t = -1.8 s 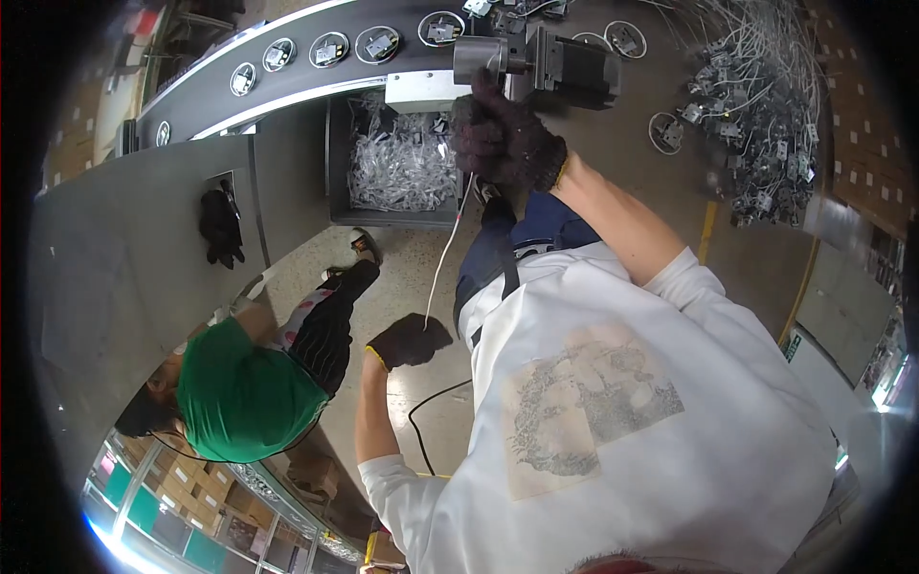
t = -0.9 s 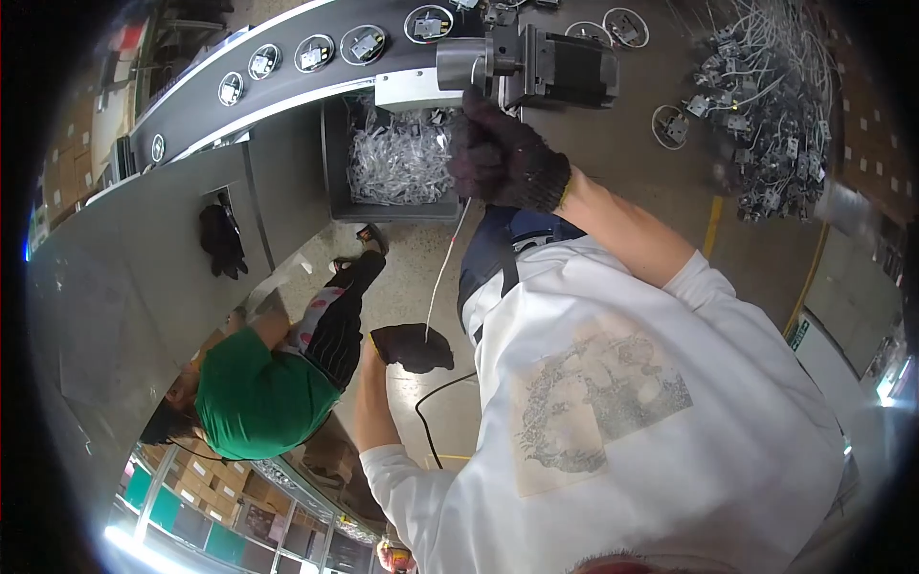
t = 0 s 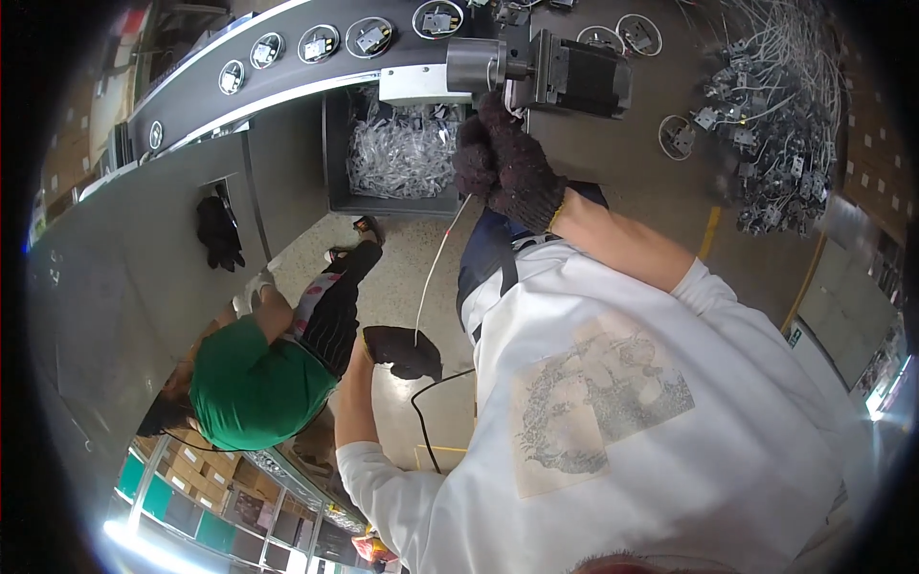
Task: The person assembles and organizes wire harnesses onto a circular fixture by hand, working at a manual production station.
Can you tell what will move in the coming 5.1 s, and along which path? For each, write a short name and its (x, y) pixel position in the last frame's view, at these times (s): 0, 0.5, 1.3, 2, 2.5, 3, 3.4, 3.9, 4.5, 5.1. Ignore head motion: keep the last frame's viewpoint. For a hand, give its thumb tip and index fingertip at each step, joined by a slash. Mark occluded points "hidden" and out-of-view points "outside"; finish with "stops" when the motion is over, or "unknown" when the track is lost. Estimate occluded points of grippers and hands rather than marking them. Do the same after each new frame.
thermostat with thin metal wire: (431, 276) (428, 273) (448, 256) (459, 250) (411, 254) (415, 283) (425, 288) (432, 298) (484, 82) (360, 87)
left hand: (380, 329)/(386, 334) (406, 329)/(402, 337) (433, 318)/(433, 324) (433, 280)/(431, 280) (396, 318)/(399, 315) (408, 407)/(414, 411) (428, 406)/(431, 411) (429, 415)/(434, 423) (510, 113)/(494, 105) (420, 99)/(419, 81)
right hand: (485, 97)/(468, 141) (492, 98)/(468, 142) (489, 147)/(461, 151) (511, 86)/(469, 53) (437, 99)/(415, 132) (484, 95)/(449, 132) (475, 107)/(445, 147) (479, 103)/(455, 141) (505, 193)/(537, 194) (497, 158)/(500, 112)

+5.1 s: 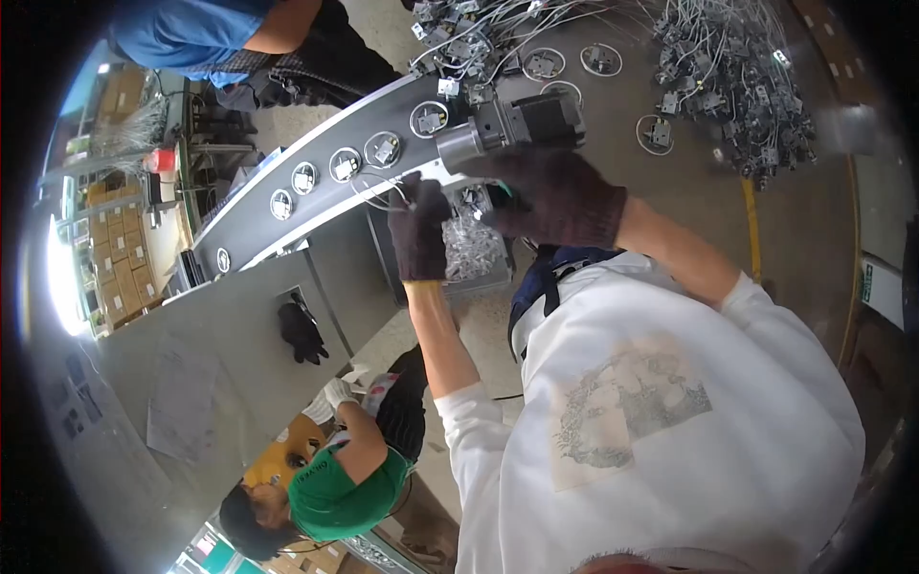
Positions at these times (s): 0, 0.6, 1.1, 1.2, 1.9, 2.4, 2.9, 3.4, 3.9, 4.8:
thermostat with thin metal wire: (385, 192) (502, 143) (530, 124) (538, 114) (575, 112) (615, 113) stops
thermostat with thin metal wire: hidden hidden hidden hidden hidden hidden (689, 99) (644, 140) (513, 222) (460, 202)
left hand: (432, 189)/(428, 175) (508, 220)/(493, 175) (540, 160)/(532, 111) (511, 152)/(500, 107) (520, 115)/(522, 111) (527, 132)/(523, 120) (545, 140)/(547, 125) (603, 173)/(596, 137) (497, 272)/(498, 269) (487, 212)/(486, 196)
right hand: (496, 214)/(485, 178) (484, 180)/(467, 145) (529, 120)/(510, 120) (538, 110)/(528, 117) (579, 115)/(565, 113) (621, 111)/(633, 114) (665, 95)/(678, 105) (605, 151)/(602, 168) (537, 147)/(524, 189) (489, 205)/(493, 202)

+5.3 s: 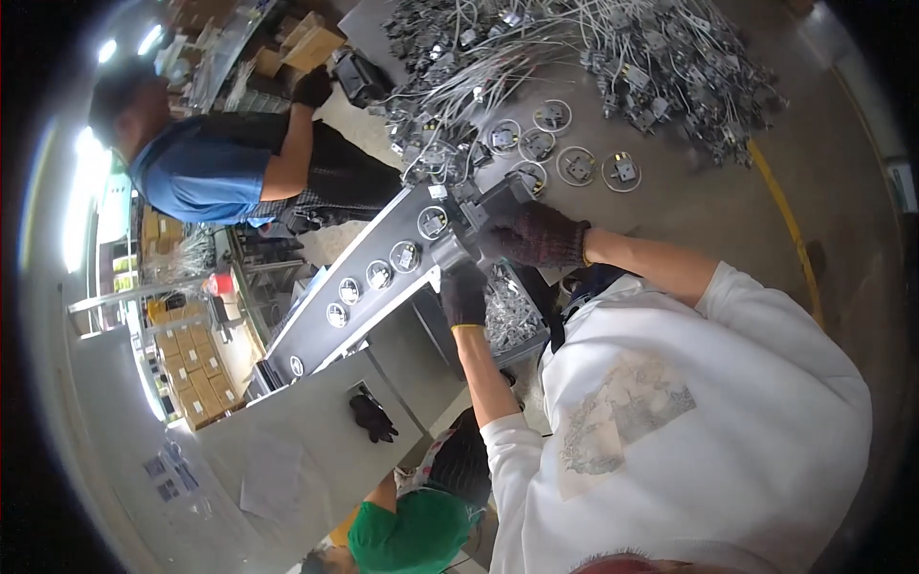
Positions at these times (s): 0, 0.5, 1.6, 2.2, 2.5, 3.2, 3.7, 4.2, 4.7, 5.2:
thermostat with thin metal wire: (451, 253) (455, 313) (516, 244) (574, 157) (578, 164) stops
thermostat with thin metal wire: hidden hidden hidden hidden hidden (573, 181) (553, 258) (497, 353) (501, 313) (456, 254)
left hand: (472, 271)/(473, 265) (494, 316)/(468, 283) (484, 245)/(490, 229) (480, 236)/(481, 228) (482, 238)/(479, 227) (506, 242)/(503, 230) (542, 299)/(529, 260) (536, 377)/(540, 380) (538, 328)/(536, 322) (494, 270)/(492, 265)
right hand: (487, 247)/(488, 243) (472, 349)/(410, 315) (515, 240)/(506, 247) (568, 147)/(579, 143) (602, 115)/(614, 108) (571, 187)/(563, 176) (549, 237)/(543, 256) (451, 295)/(464, 326) (478, 309)/(493, 310) (502, 248)/(506, 246)

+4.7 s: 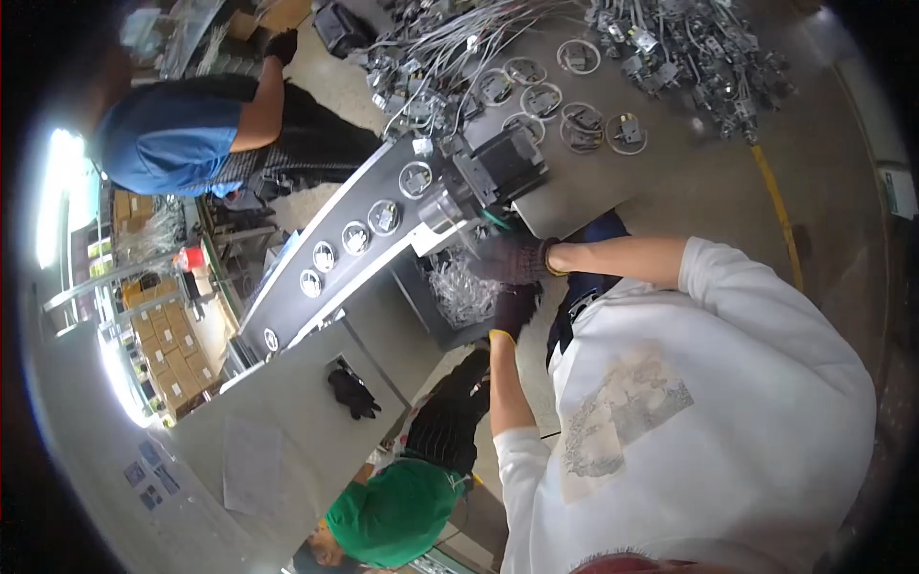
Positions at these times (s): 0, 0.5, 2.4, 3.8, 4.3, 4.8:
thermostat with thin metal wire: (491, 273) (445, 209) (503, 192) (597, 96) stops
thermostat with thin metal wire: hidden hidden hidden (634, 85) (587, 178) (499, 309)
left hand: (529, 290)/(527, 283) (487, 227)/(486, 221) (488, 173)/(488, 159) (534, 176)/(525, 158) (588, 196)/(588, 181) (529, 347)/(536, 343)
right hand: (472, 268)/(487, 270) (506, 202)/(509, 200) (521, 175)/(506, 171) (621, 94)/(625, 67) (589, 185)/(584, 193) (465, 242)/(481, 278)

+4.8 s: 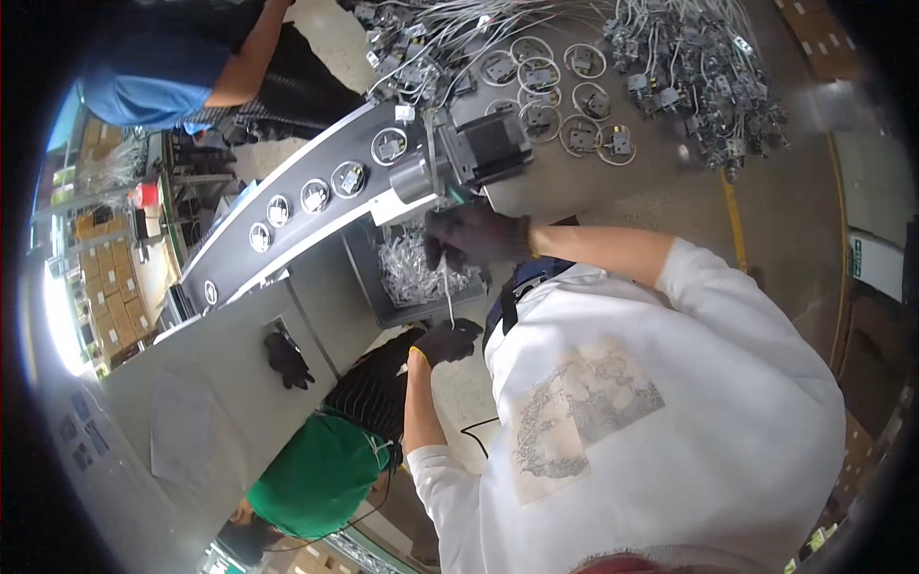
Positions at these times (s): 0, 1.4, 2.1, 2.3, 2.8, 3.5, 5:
thermostat with thin metal wire: (448, 294) (442, 329) (431, 221) (424, 177) (358, 215) (450, 172) (561, 99)
left hand: (471, 338)/(479, 334) (483, 381)/(489, 386) (475, 261)/(471, 257) (456, 188)/(452, 188) (397, 210)/(392, 200) (466, 245)/(440, 197) (472, 131)/(472, 119)
right hand: (427, 218)/(437, 259) (402, 200)/(417, 255) (437, 245)/(451, 233) (481, 207)/(480, 195) (447, 223)/(432, 184) (433, 216)/(421, 180) (560, 101)/(561, 92)

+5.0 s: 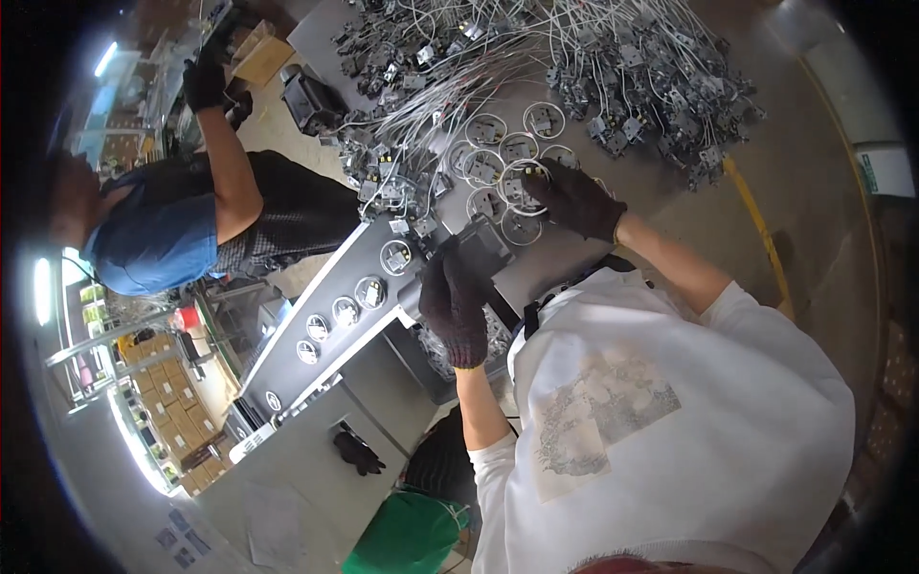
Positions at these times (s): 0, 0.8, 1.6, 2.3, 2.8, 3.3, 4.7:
thermostat with thin metal wire: (526, 187) (552, 187) stops
thermostat with thin metal wire: hidden (602, 128) (561, 229) (472, 358) (505, 391) (436, 279) (476, 321)
left hand: (452, 257)/(451, 240) (476, 262)/(470, 244) (577, 268)/(584, 237) (496, 368)/(499, 361) (537, 431)/(540, 430) (466, 294)/(470, 292) (482, 323)/(456, 294)
right hand: (524, 192)/(525, 175) (594, 141)/(598, 109) (556, 280)/(557, 252) (430, 324)/(452, 350) (468, 378)/(485, 398) (476, 308)/(478, 302) (441, 292)/(447, 317)

